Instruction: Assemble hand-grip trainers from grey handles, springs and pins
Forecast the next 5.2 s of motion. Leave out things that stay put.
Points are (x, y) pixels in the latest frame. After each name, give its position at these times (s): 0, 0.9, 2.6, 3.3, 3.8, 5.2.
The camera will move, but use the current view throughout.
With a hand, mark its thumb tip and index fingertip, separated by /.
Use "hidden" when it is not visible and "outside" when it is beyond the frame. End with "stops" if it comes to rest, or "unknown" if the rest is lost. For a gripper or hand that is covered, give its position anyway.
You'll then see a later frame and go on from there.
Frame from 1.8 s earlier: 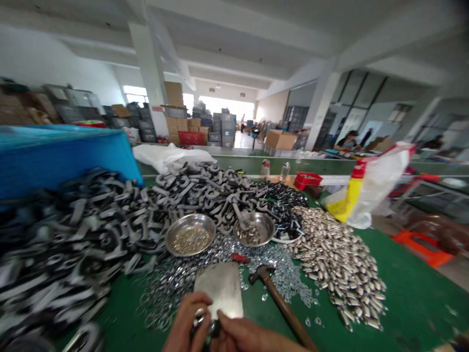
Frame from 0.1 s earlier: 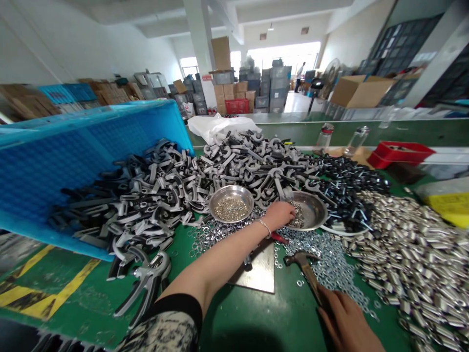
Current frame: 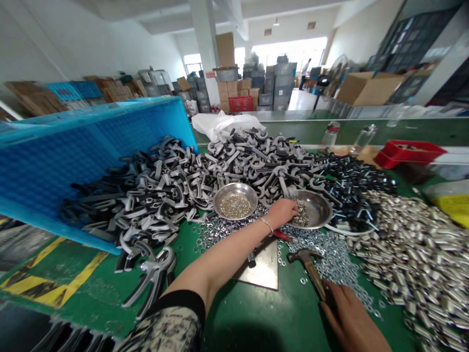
wooden-handled claw hammer: (315, 279) (298, 256) (301, 264) stops
grey grip handle with spring: (252, 257) (250, 256) hidden (261, 329) (254, 337) (257, 336)
grey hooked grip handle: hidden hidden (200, 162) outside (225, 333) (244, 300)
left hand: (298, 211)/(298, 213) (251, 241)/(248, 244) (201, 162)/(202, 161) (221, 342)/(230, 336) (225, 296)/(236, 300) (248, 321)/(248, 292)
right hand: (323, 301)/(320, 283) (292, 271)/(289, 269) unknown

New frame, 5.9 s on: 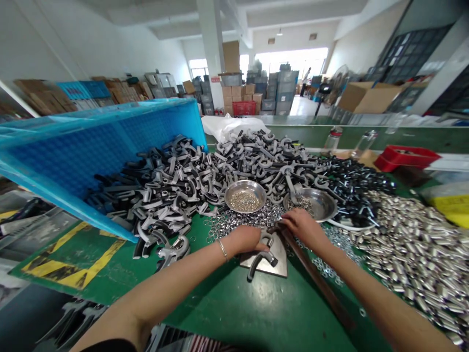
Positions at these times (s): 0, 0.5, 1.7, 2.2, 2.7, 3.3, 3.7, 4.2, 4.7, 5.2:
wooden-handled claw hammer: (311, 269) (311, 269) (311, 269) (288, 236) (296, 239) (287, 252) (308, 262) stops
red-handled awl: (290, 229) (290, 229) (290, 229) (290, 229) (290, 229) (290, 229) (290, 230) (293, 225) (280, 229) (287, 213)
grey grip handle with spring: (269, 255) (268, 256) (270, 254) (271, 254) (269, 256) (270, 260) (276, 262) stops
grey hooked grip handle: (254, 264) (254, 262) (255, 261) (255, 266) (258, 238) (262, 239) (258, 258) (261, 249) stops
left hand: (269, 252)/(258, 242) (298, 204)/(297, 207) (257, 234)/(256, 238) (262, 239)/(259, 241) (266, 256)/(266, 245) (262, 256)/(257, 225) (254, 242)/(254, 230) (263, 253)/(260, 240) stops
right hand: (285, 222)/(283, 220) (306, 208)/(305, 208) (275, 233)/(276, 241) (285, 241)/(290, 237) (296, 243)/(297, 249) (288, 254)/(289, 268) (301, 238)/(302, 239) (284, 222)/(285, 225) (272, 227)/(275, 232) (279, 211)/(277, 220)

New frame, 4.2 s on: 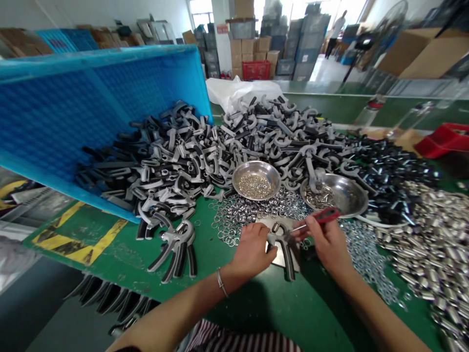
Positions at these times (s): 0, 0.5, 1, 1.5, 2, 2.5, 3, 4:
red-handled awl: (315, 221) (297, 222) (308, 206) (295, 226) (307, 210) hidden hidden (324, 233)
grey hooked grip handle: (271, 241) (270, 241) (271, 240) (271, 240) (270, 242) (269, 249) stops
left hand: (276, 247)/(272, 233) (276, 248)/(272, 233) (277, 248)/(272, 233) (277, 249)/(272, 234) (278, 246)/(271, 227) (249, 185)/(249, 187) (266, 202)/(264, 204) (271, 250)/(278, 238)
right hand: (307, 218)/(306, 221) (289, 222)/(292, 226) (300, 204)/(295, 213) (286, 225)/(289, 228) (306, 217)/(309, 222) (265, 190)/(267, 192) (259, 186)/(259, 186) (286, 240)/(283, 243)

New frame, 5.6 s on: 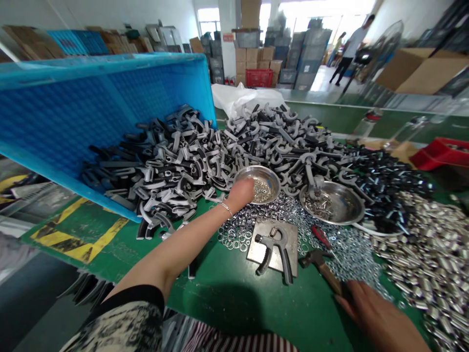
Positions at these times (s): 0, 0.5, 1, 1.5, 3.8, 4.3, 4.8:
wooden-handled claw hammer: hidden (322, 261) (319, 252) (330, 258) (344, 298) (363, 324) (363, 324)
grey grip handle with spring: (285, 260) (285, 260) (286, 260) (285, 259) (186, 248) stops
grey hooked grip handle: (267, 253) (267, 253) (267, 252) (267, 252) (166, 255) stops
grey and black grip handle: hidden hidden hidden hidden hidden (195, 190) (258, 249)
left hand: (251, 187)/(252, 187) (258, 186)/(257, 185) (274, 224)/(274, 227) (276, 223)/(275, 226) unknown

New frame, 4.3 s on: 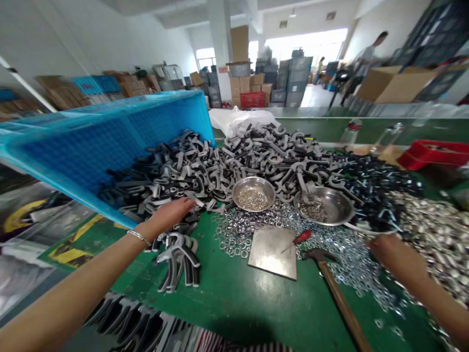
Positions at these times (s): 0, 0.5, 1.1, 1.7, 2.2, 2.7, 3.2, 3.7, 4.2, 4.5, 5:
grey and black grip handle: (195, 203) (254, 253) (307, 265) (284, 252) (284, 258) (283, 290) (269, 294) (260, 280) (268, 275) (281, 316) (240, 252)
silver coil spring: hidden (362, 240) (329, 259) (333, 302) (343, 308) (309, 308) (288, 295) (301, 283) (285, 278) (283, 293) (237, 237)
left hand: (188, 209)/(189, 209) (250, 258)/(248, 254) (300, 265)/(302, 263) (308, 260)/(307, 260) (311, 272)/(307, 272) (298, 293)/(293, 295) (281, 290)/(279, 291) (267, 290)/(266, 268) (272, 282)/(268, 266) (294, 346)/(296, 314) (245, 242)/(244, 248)
right hand: (367, 241)/(373, 251) (364, 241)/(369, 248) (331, 263)/(325, 259) (337, 306)/(329, 306) (347, 313)/(336, 304) (316, 304)/(311, 305) (293, 291)/(290, 298) (300, 286)/(299, 281) (282, 279)/(283, 275) (284, 280)/(284, 286) (275, 224)/(278, 227)

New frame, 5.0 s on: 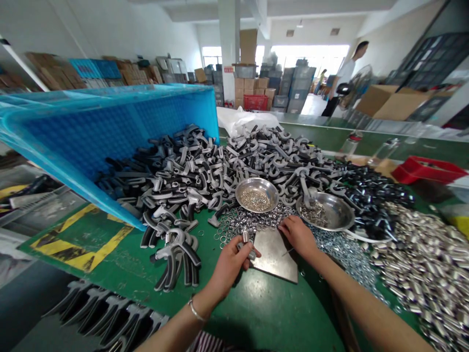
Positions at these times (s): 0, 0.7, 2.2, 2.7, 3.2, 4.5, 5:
grey and black grip handle: (248, 251) (270, 254) (287, 248) (275, 264) hidden (266, 270) (261, 269)
silver coil spring: (245, 237) (267, 239) (279, 232) (268, 245) hidden (263, 254) (258, 254)
adjusting screw with black knob: hidden hidden (350, 267) (296, 279) (286, 276) (278, 278) (271, 277)
left hand: (254, 242)/(252, 248) (273, 241)/(274, 242) (287, 238)/(286, 240) (281, 249)/(277, 250) unknown
right hand: (280, 226)/(283, 229) (280, 249)/(279, 255) (368, 260)/(373, 260) (304, 292)/(300, 285) (294, 288)/(289, 275) (281, 267)/(272, 306) (269, 283)/(272, 286)

